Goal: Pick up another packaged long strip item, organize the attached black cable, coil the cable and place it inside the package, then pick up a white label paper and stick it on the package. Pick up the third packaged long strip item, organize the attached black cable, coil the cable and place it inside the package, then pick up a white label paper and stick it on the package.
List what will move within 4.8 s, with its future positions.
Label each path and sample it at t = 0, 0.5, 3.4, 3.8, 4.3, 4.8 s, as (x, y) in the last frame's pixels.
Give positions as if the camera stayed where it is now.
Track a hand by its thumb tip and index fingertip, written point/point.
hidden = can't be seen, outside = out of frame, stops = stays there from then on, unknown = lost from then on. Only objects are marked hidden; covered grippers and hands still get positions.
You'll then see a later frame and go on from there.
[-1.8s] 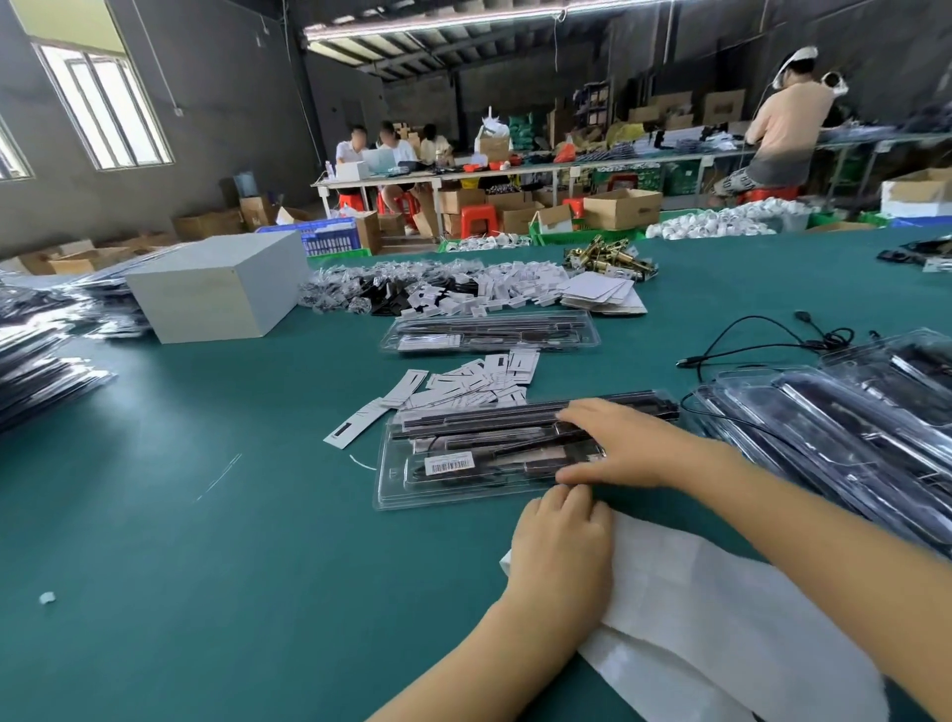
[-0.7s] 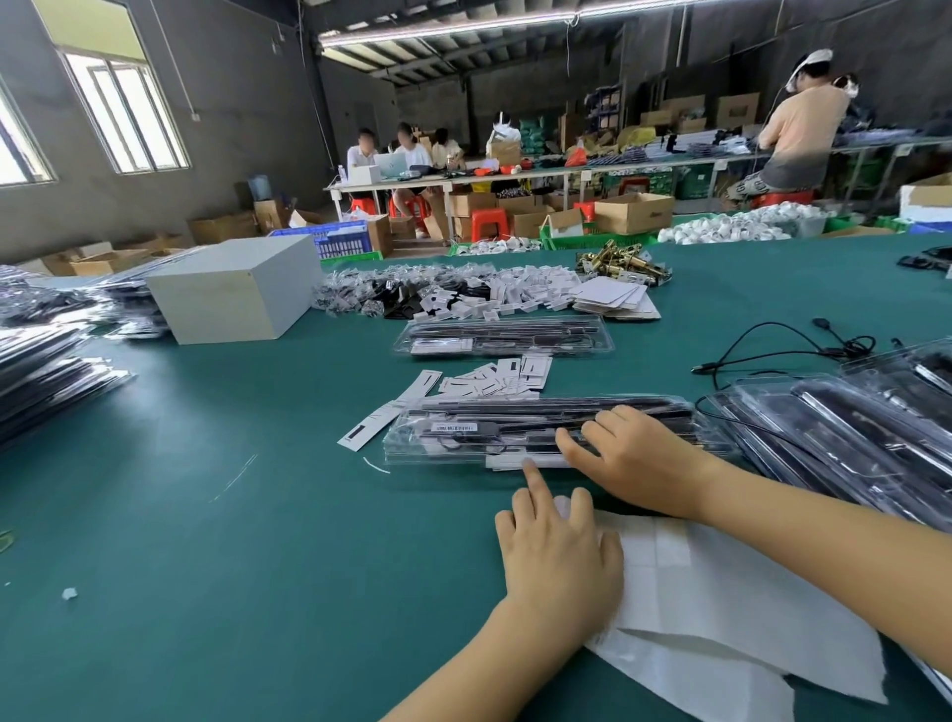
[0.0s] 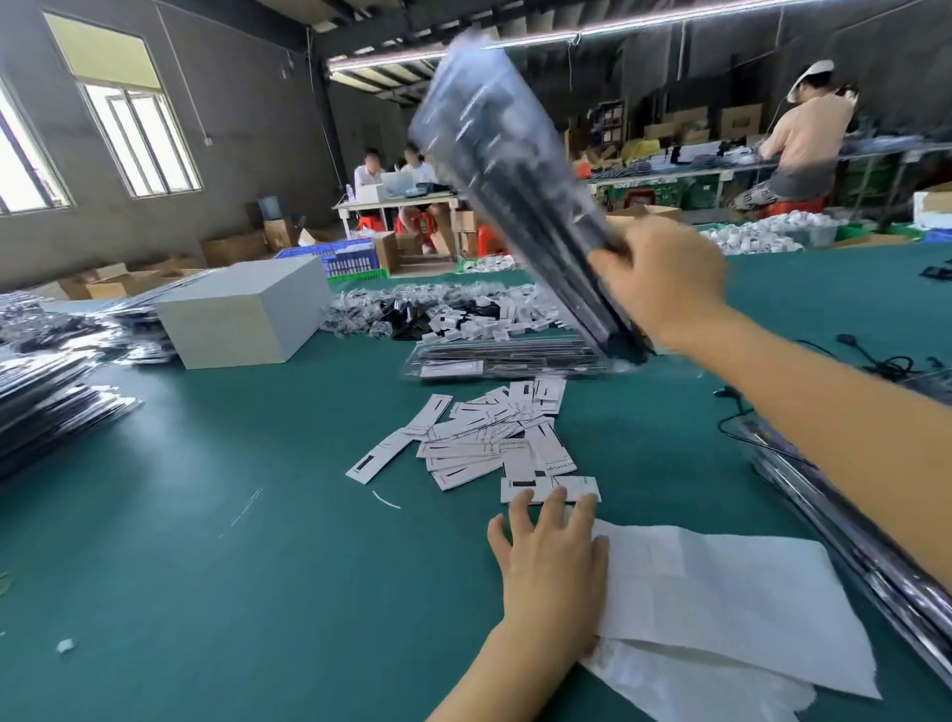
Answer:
clear long blister package with barcode label: (528, 201) (567, 330) (544, 342) stops
clear long blister package with black strips: (863, 499) (863, 499) outside (646, 293) (618, 286) (769, 445)
black USB cable: (811, 353) (811, 353) (811, 353) (673, 426) (598, 471) (492, 497)
folded white barcode label sheet: (707, 618) (707, 618) (728, 653) (706, 638) (781, 687) (781, 687)
left hand: (604, 552)/(596, 517) (586, 533)/(592, 497) (767, 469)/(847, 459) (567, 305)/(570, 302) (516, 328)/(533, 289) (658, 480)/(685, 423)
right hand: (592, 244)/(611, 255) (557, 330)/(553, 339) (621, 550)/(622, 534) (610, 545)/(602, 511) (624, 508)/(636, 460) (743, 440)/(721, 449)

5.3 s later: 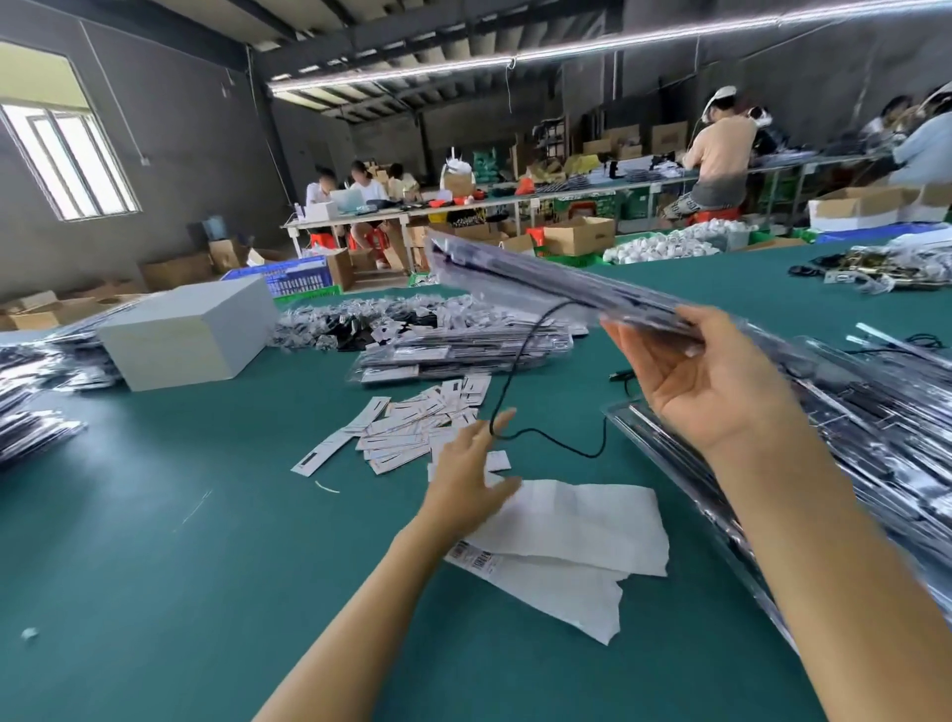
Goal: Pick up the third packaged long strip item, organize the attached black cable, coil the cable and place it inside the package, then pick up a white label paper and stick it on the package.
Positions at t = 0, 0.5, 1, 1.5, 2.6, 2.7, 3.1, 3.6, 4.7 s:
clear long blister package with black strips: (632, 307) (621, 219) (674, 288) (536, 393) (503, 404) stops
black USB cable: (513, 432) (534, 386) (319, 332) (423, 559) (428, 533) (457, 485) (561, 336) (498, 449) (512, 404)
left hand: (518, 476)/(513, 408) (558, 405)/(572, 402) (294, 234)/(299, 212) (433, 421)/(449, 425) (391, 391)/(397, 389) (389, 385)/(417, 372) (556, 416)/(559, 386) (469, 367)/(491, 389) (475, 366)/(486, 379)
right hand: (661, 303)/(634, 308) (696, 244)/(650, 254) (670, 281)/(645, 286) (527, 375)/(525, 395) (466, 498)/(480, 518) (466, 424)/(471, 457) (621, 253)/(609, 288) (503, 425)/(525, 446) (555, 328)/(547, 346)

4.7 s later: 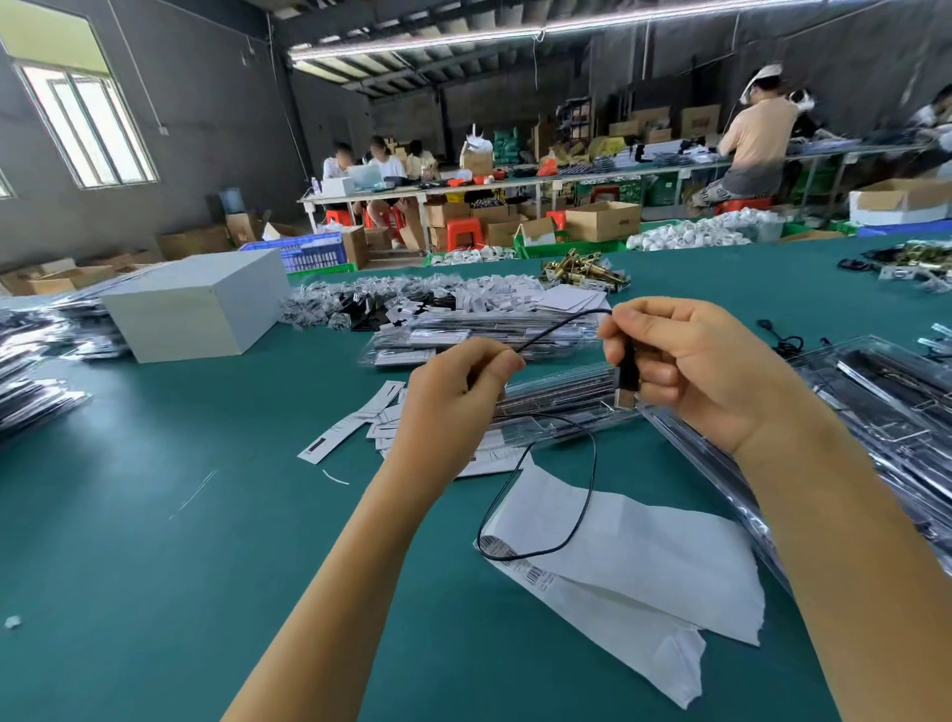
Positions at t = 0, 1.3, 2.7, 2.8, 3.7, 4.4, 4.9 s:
black USB cable: (550, 402) (572, 386) (591, 358) (593, 366) (545, 429) (523, 443) (513, 451)
left hand: (509, 355)/(521, 371) (567, 384)/(589, 364) (533, 394)/(552, 402) (537, 406)/(552, 423) (497, 376)/(500, 352) (488, 377)/(471, 355) (475, 401)/(447, 371)
right hand: (607, 316)/(597, 337) (581, 332)/(584, 332) (670, 277)/(660, 276) (674, 282)/(663, 282) (546, 398)/(522, 407) (504, 427)/(496, 427) (483, 434)/(490, 449)

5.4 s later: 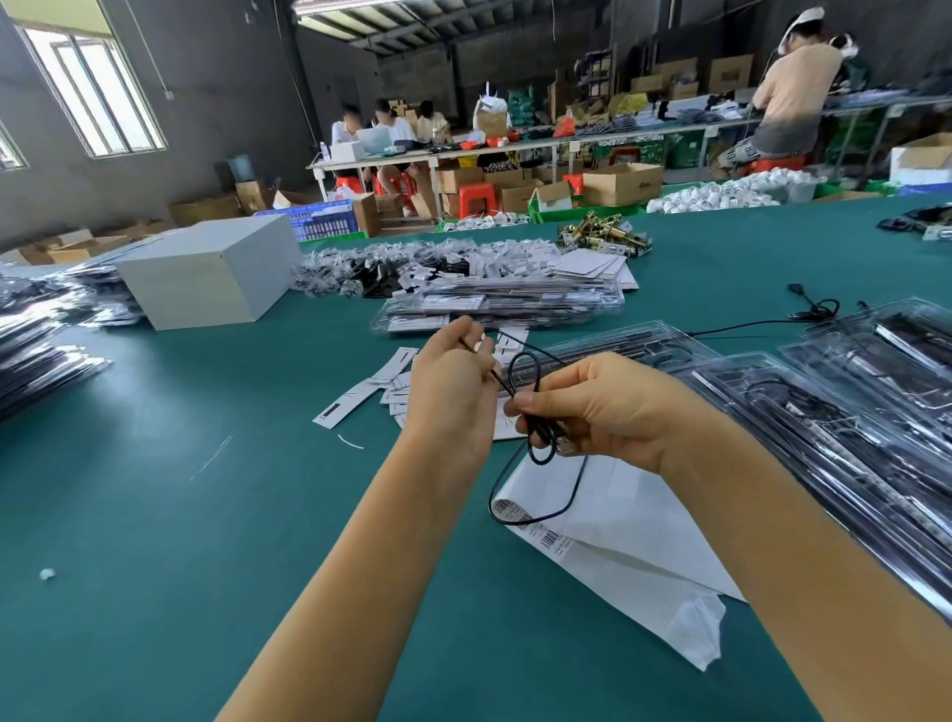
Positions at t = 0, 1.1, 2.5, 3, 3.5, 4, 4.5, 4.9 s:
black USB cable: (535, 414) (572, 362) (571, 337) (672, 303) (577, 383) (575, 383) (576, 397) (573, 406)
left hand: (485, 366)/(469, 321) (510, 295)/(524, 322) (555, 343)/(556, 340) (580, 393)/(593, 402) (550, 371)/(553, 361) (560, 375)/(545, 363) (562, 384)/(522, 366) (559, 391)/(521, 370)
right hand: (507, 409)/(505, 420) (560, 336)/(535, 351) (560, 313)/(550, 319) (668, 262)/(656, 273) (555, 373)/(546, 383) (552, 361)/(538, 376) (547, 374)/(534, 402) (554, 403)/(539, 432)

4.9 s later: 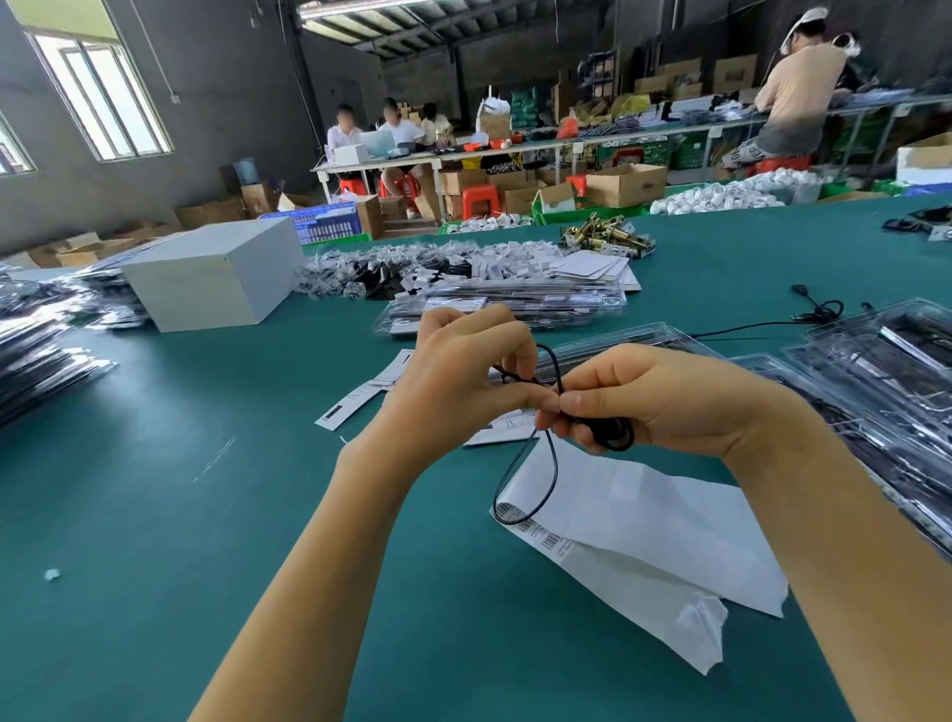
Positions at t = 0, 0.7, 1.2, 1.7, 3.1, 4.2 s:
black USB cable: (573, 408) (606, 326) (573, 335) (571, 346) (652, 331) (563, 406)
left hand: (559, 393)/(521, 372) (484, 337)/(503, 350) (538, 353)/(553, 325) (544, 369)/(564, 334) (540, 399)/(552, 406) (543, 401)/(531, 406)
right hand: (554, 405)/(539, 433) (608, 321)/(608, 328) (568, 327)/(555, 338) (566, 334)/(545, 349) (637, 315)/(628, 320) (544, 398)/(532, 434)

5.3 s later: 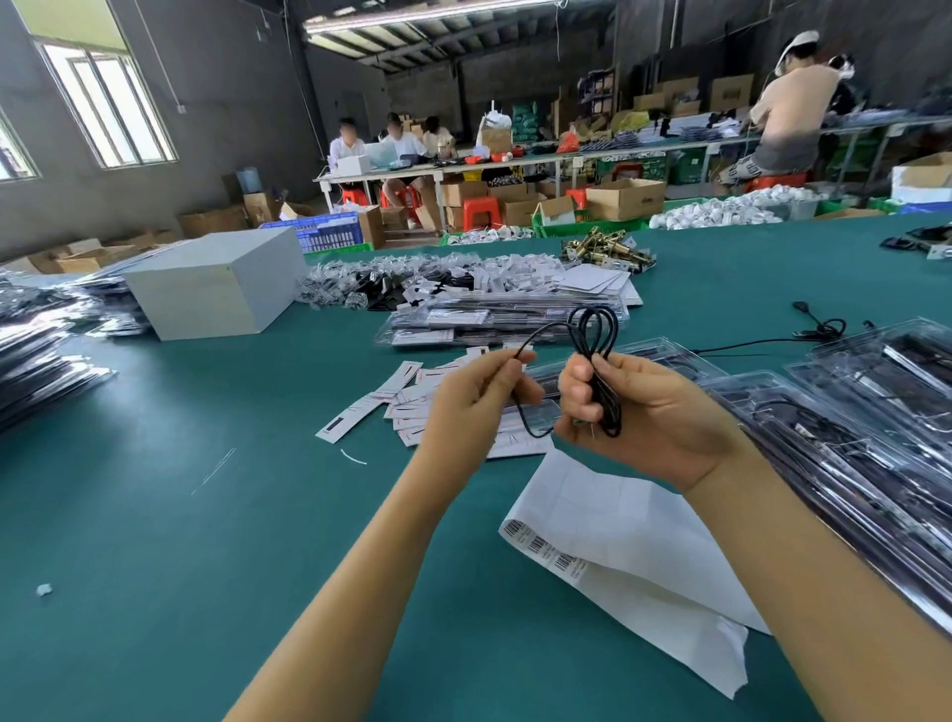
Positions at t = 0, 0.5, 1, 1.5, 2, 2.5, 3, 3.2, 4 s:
black USB cable: (595, 369) (571, 390) (570, 393) (580, 389) (640, 369) (599, 440) (591, 447) (588, 451) (592, 466)
left hand: (514, 368)/(533, 362) (536, 390)/(550, 381) (553, 396)/(558, 372) (565, 405)/(576, 379) (575, 432)/(578, 408) (566, 458)/(559, 449) (574, 469)/(586, 462) (575, 471)/(595, 463) (579, 467)/(597, 465)
right hand: (582, 361)/(581, 374) (561, 375)/(546, 398) (557, 376)/(537, 404) (563, 375)/(547, 396) (630, 345)/(615, 357) (581, 424)/(577, 446) (577, 433)/(571, 455) (572, 440)/(570, 459) (576, 451)/(565, 474)

